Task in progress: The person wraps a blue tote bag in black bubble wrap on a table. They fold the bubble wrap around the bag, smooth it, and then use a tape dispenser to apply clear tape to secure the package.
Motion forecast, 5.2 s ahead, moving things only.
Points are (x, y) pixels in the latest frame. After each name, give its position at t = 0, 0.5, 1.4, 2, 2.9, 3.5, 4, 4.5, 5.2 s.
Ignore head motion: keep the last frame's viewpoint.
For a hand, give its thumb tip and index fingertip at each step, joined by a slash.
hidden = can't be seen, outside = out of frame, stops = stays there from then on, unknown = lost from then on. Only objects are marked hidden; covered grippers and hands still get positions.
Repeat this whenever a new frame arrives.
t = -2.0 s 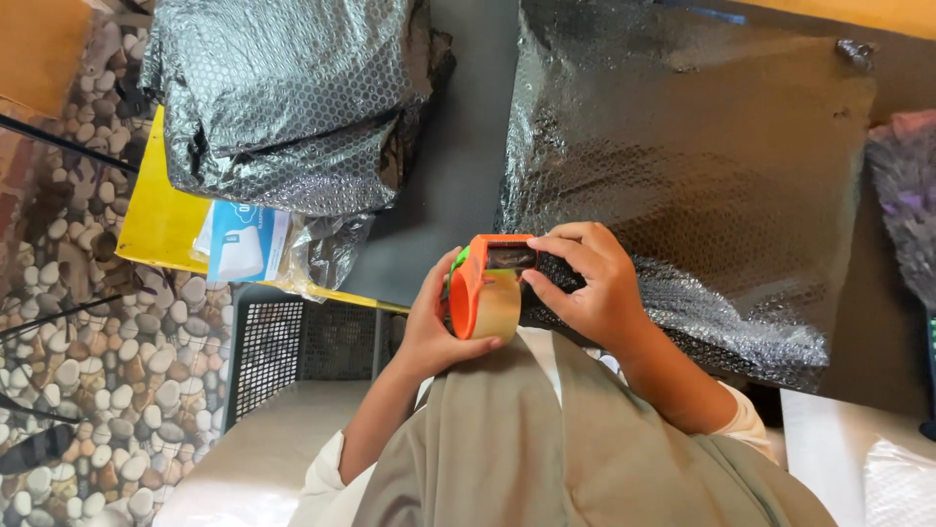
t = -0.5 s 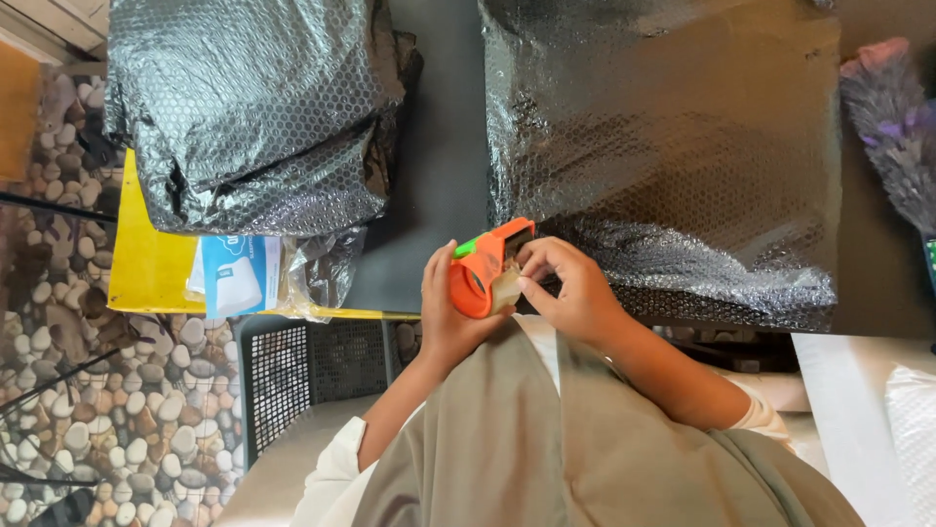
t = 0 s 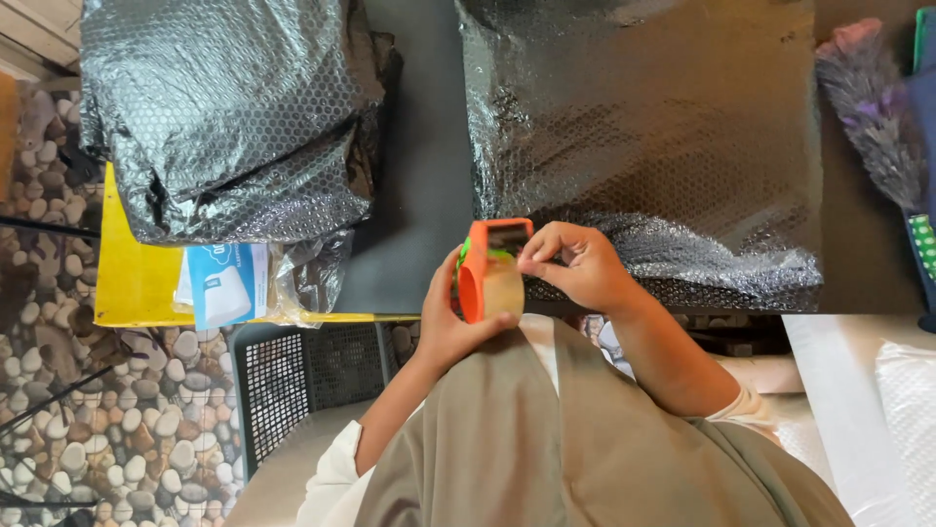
orange tape dispenser: (490, 275) (510, 279) (527, 278) (405, 236) (400, 248) stops
black bubble wrap sheet: (643, 146) (643, 146) (643, 146) (643, 146) (671, 89) (659, 91) (642, 77) (633, 88) (650, 110)
clear tape strip: hidden hidden (586, 247) (638, 220) (655, 137) (570, 79) (477, 112) (478, 133) hidden
left hand: (509, 318)/(459, 244) (524, 313)/(498, 289) (519, 327)/(513, 306) (426, 266)/(408, 265) (533, 142)/(503, 136) (494, 159)/(498, 161) (505, 161)/(506, 170) (504, 170)/(500, 183) (505, 177)/(485, 180)
right hand: (518, 267)/(535, 262) (534, 265)/(552, 251) (590, 247)/(621, 233) (645, 198)/(670, 188) (668, 147)/(689, 138) (559, 70)/(566, 43) (481, 108)/(465, 99) (486, 132)/(471, 124) (475, 96)/(466, 93)

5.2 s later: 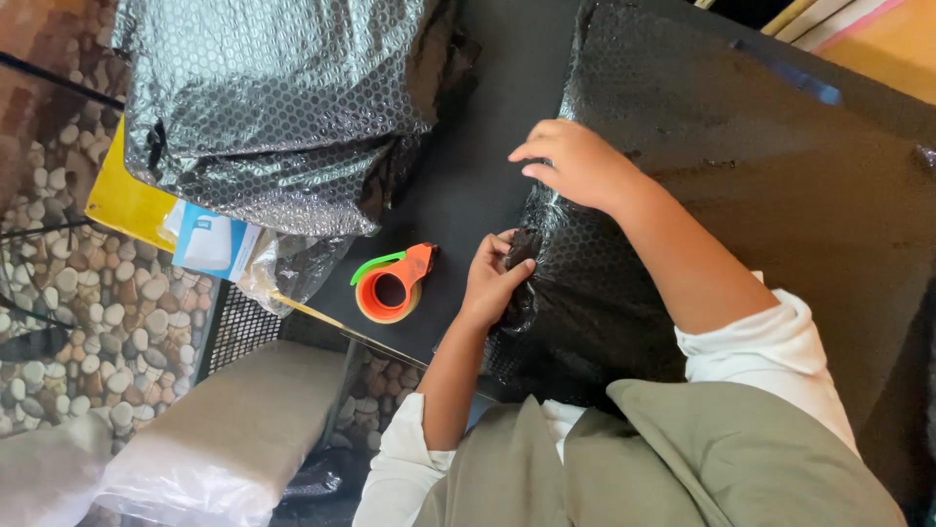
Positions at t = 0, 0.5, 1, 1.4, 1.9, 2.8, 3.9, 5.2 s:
orange tape dispenser: (392, 284) (385, 279) (401, 273) (396, 270) (410, 375) (420, 369) (423, 377) (428, 369)
black bubble wrap sheet: (724, 242) (711, 262) stops
left hand: (529, 261)/(507, 254) (447, 296)/(431, 267) (397, 325)/(373, 250) (398, 332)/(382, 305) (396, 457)/(372, 421) (420, 449)/(388, 420) (414, 456)/(396, 420) (401, 450)/(399, 411)
right hand: (530, 173)/(523, 165) (617, 268)/(612, 255) (534, 360)/(526, 353) (524, 385)/(519, 378) (470, 423)/(469, 407) (435, 402)/(433, 404) (438, 408)/(423, 416) (448, 399)/(452, 391)

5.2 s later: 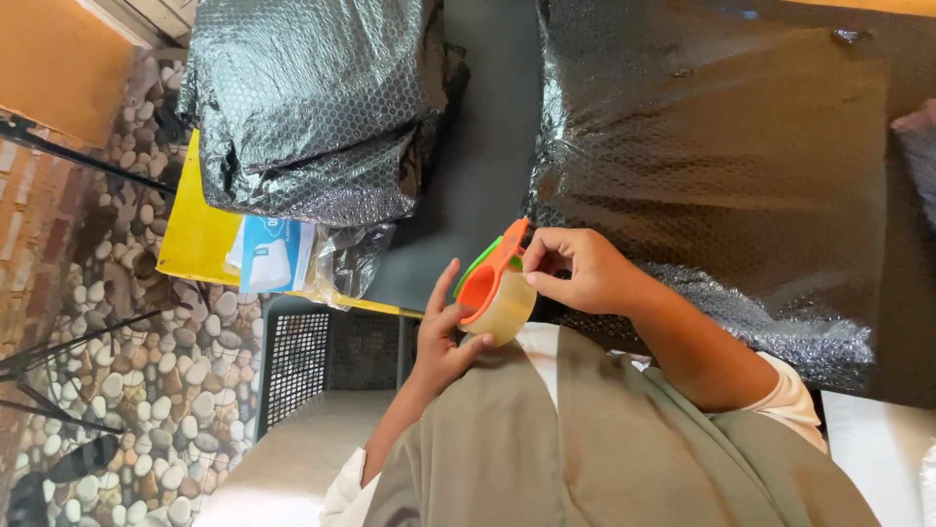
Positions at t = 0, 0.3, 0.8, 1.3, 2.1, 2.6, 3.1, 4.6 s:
orange tape dispenser: (496, 287) (491, 284) (487, 278) (490, 273) (536, 284) (558, 302) (568, 314) (550, 363)
clear tape strip: hidden hidden hidden hidden hidden hidden (627, 263) (614, 247)
left hand: (496, 339)/(483, 316) (494, 336)/(477, 325) (485, 319)/(468, 319) (489, 309)/(467, 316) (539, 333)/(516, 337) (566, 358)/(534, 356) (566, 355)/(549, 361) (542, 441)/(524, 406)
right hand: (526, 277)/(527, 271) (515, 280)/(521, 261) (514, 271)/(521, 274) (523, 284)/(538, 294) (581, 275)/(602, 267) (651, 288)/(687, 287) (636, 242)/(666, 231) (612, 200)/(667, 167)

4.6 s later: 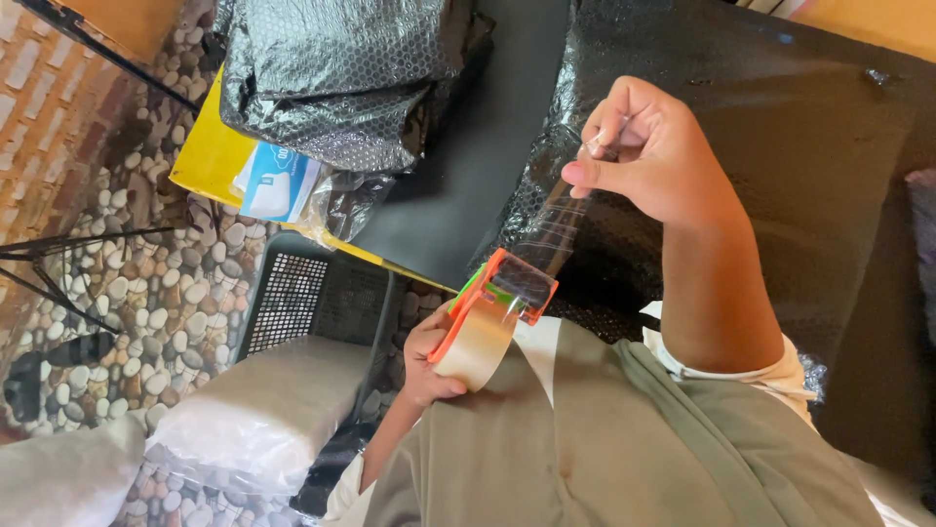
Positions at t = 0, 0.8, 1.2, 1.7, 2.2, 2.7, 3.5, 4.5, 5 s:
orange tape dispenser: (487, 322) (255, 410) (301, 442) (288, 357) (311, 296) (332, 295) (386, 308) (428, 302) (423, 322)
clear tape strip: (560, 220) (411, 225) (362, 244) (369, 258) stops
left hand: (460, 386)/(458, 358) (344, 439)/(330, 417) (319, 493)/(294, 489) (289, 419)/(302, 406) (300, 355)/(312, 340) (340, 359)/(338, 350) (398, 363)/(380, 351) (435, 361)/(418, 354) (416, 382)/(406, 372)
right hand: (563, 173)/(614, 148) (404, 243)/(419, 220) (358, 258)/(365, 232) (373, 235)/(383, 223) (415, 205)/(411, 196) (342, 216)/(314, 230) (414, 251)/(421, 251) (464, 273)/(451, 241) (479, 203)/(473, 160)

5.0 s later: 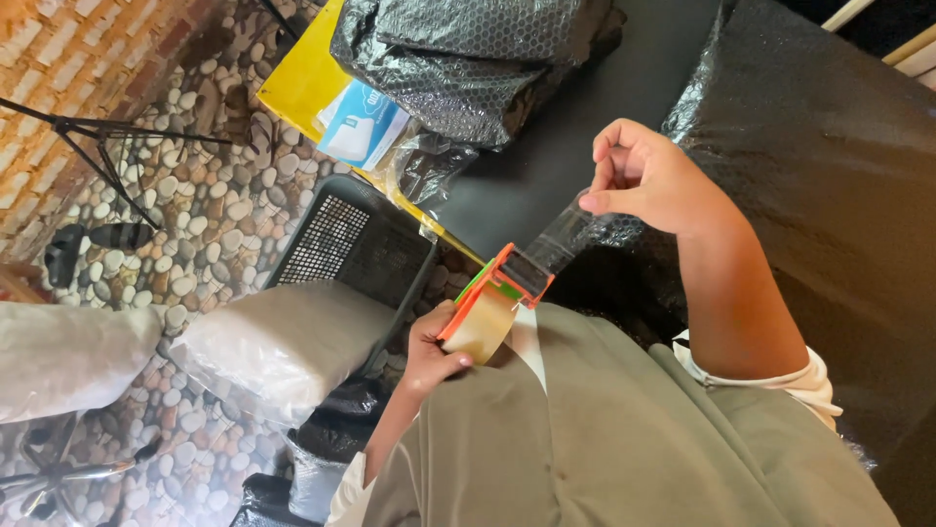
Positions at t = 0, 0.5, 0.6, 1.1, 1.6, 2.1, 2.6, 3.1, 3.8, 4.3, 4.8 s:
orange tape dispenser: (488, 307) (453, 302) (429, 294) (282, 337) (355, 329) (402, 311) (435, 310) (453, 313) (453, 304) (471, 310) (465, 320)
clear tape strip: (563, 234) (497, 240) (474, 245) (456, 248) (453, 227) stops
left hand: (472, 365)/(458, 351) (421, 350)/(423, 346) (399, 340)/(406, 335) (280, 399)/(289, 380) (347, 384)/(356, 380) (394, 367)/(387, 363) (427, 362)/(408, 359) (440, 365)/(418, 358) (459, 357)/(434, 345) (465, 363)/(447, 355) (445, 371)/(431, 369)
right hand: (586, 207)/(595, 163) (500, 232)/(500, 210) (477, 243)/(477, 227) (457, 244)/(459, 223) (454, 237)/(461, 208) (422, 233)/(392, 237) (472, 258)/(450, 256) (491, 268)/(486, 264) (506, 275)/(506, 244) (559, 228)/(567, 180) (531, 219)/(534, 180)

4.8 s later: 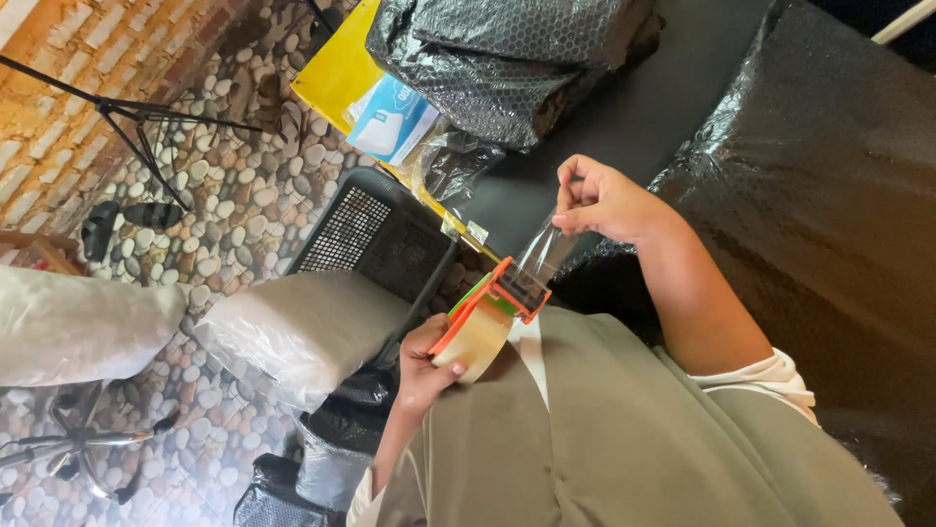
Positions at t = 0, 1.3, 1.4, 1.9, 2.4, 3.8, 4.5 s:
orange tape dispenser: (486, 319) (395, 324) (402, 322) (453, 313) (467, 314) (487, 324) (492, 342)
clear tape strip: (544, 252) (495, 252) stops
clear tape strip: hidden hidden hidden hidden hidden (555, 259) (574, 272)
left hand: (463, 368)/(449, 365) (382, 383)/(385, 378) (389, 382)/(389, 378) (440, 365)/(426, 363) (459, 366)/(435, 359) (477, 378)/(460, 368) (478, 392)/(455, 388)
right hand: (557, 222)/(562, 183) (494, 251)/(501, 227) (493, 251)/(510, 223) (498, 249)/(470, 247) (510, 268)/(513, 264) (565, 233)/(574, 193) (590, 243)/(609, 198)

